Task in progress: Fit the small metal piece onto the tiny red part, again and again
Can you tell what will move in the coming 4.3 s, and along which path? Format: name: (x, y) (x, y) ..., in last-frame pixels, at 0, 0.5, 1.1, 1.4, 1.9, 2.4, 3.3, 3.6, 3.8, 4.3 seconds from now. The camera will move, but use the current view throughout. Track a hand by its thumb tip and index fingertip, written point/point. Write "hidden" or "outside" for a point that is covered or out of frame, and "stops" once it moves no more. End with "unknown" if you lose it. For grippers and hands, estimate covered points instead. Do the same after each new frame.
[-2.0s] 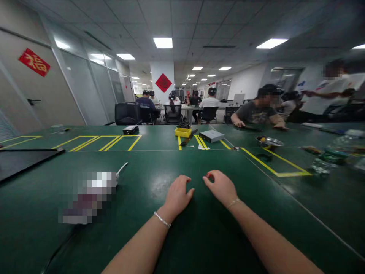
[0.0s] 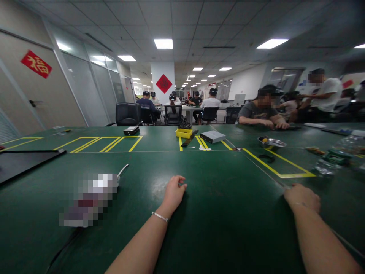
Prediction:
tiny red plastic part: hidden hidden hidden (200, 194) hidden hidden (199, 183) stops
small silver metal piece: hidden hidden hidden hidden (180, 179) (181, 180) (195, 185) stops
left hand: (185, 186)/(185, 180) (193, 187)/(196, 185) (198, 199)/(200, 196) (198, 195)/(202, 196) (177, 175)/(182, 175) (176, 175)/(182, 174) (195, 186)/(195, 183) (193, 183)/(193, 181) (192, 183)/(192, 181) (195, 185)/(195, 186)

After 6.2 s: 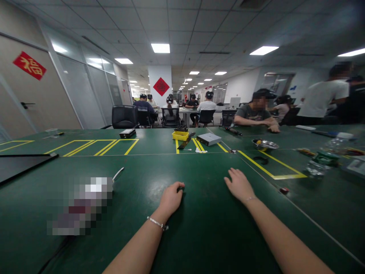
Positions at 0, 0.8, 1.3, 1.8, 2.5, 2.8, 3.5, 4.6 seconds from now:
tiny red plastic part: (284, 191) (284, 191) (284, 191) (284, 191) hidden hidden hidden (192, 189)
left hand: (182, 190)/(185, 185) (180, 194)/(187, 188) (181, 195)/(188, 191) (188, 189)/(189, 187) (183, 184)/(185, 186) (181, 183)/(183, 184) (182, 186)/(183, 182) (185, 189)/(185, 185)

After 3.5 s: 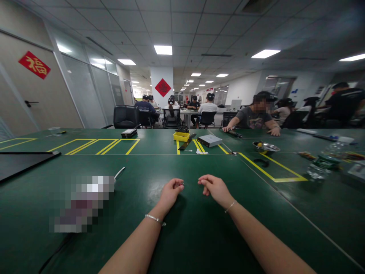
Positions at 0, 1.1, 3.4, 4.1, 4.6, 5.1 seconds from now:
left hand: (183, 187)/(184, 183) (186, 189)/(185, 186) (184, 189)/(183, 180) (189, 196)/(186, 179) stops
right hand: (202, 181)/(199, 181) (194, 186)/(193, 185) (250, 174)/(247, 170) unknown

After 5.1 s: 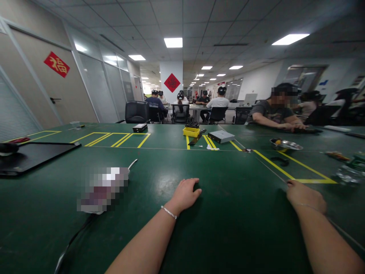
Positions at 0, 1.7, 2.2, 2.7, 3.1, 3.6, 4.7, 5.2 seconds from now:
tiny red plastic part: hidden hidden hidden (203, 185) (206, 184) (204, 181) (294, 183) (299, 188)
left hand: (201, 190)/(200, 180) (201, 184)/(202, 186) (202, 189)/(202, 185) (202, 189)/(201, 183) (204, 188)/(202, 184) (200, 185)/(198, 185) (192, 184)/(189, 174) (193, 185)/(192, 175)

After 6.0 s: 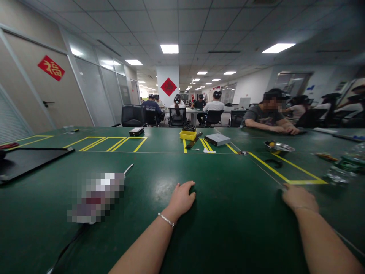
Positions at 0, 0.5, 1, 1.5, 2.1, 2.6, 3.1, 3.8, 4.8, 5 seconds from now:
tiny red plastic part: (302, 201) (302, 201) (302, 201) (302, 201) (246, 191) (215, 186) (207, 188) stops
left hand: (194, 193)/(196, 183) (194, 194)/(197, 185) (199, 190)/(199, 187) (197, 189)/(196, 187) (196, 186)/(197, 187) (198, 192)/(198, 189) (196, 185)/(198, 187) (197, 193)/(198, 186) stops
right hand: (286, 191)/(280, 186) (298, 193)/(296, 193) (218, 182)/(214, 180) (241, 178)/(242, 171) (291, 197)/(290, 197) (214, 182)/(211, 181) (207, 188)/(204, 186) (205, 187)/(205, 189) (204, 187)/(204, 189) (204, 186)/(206, 191)

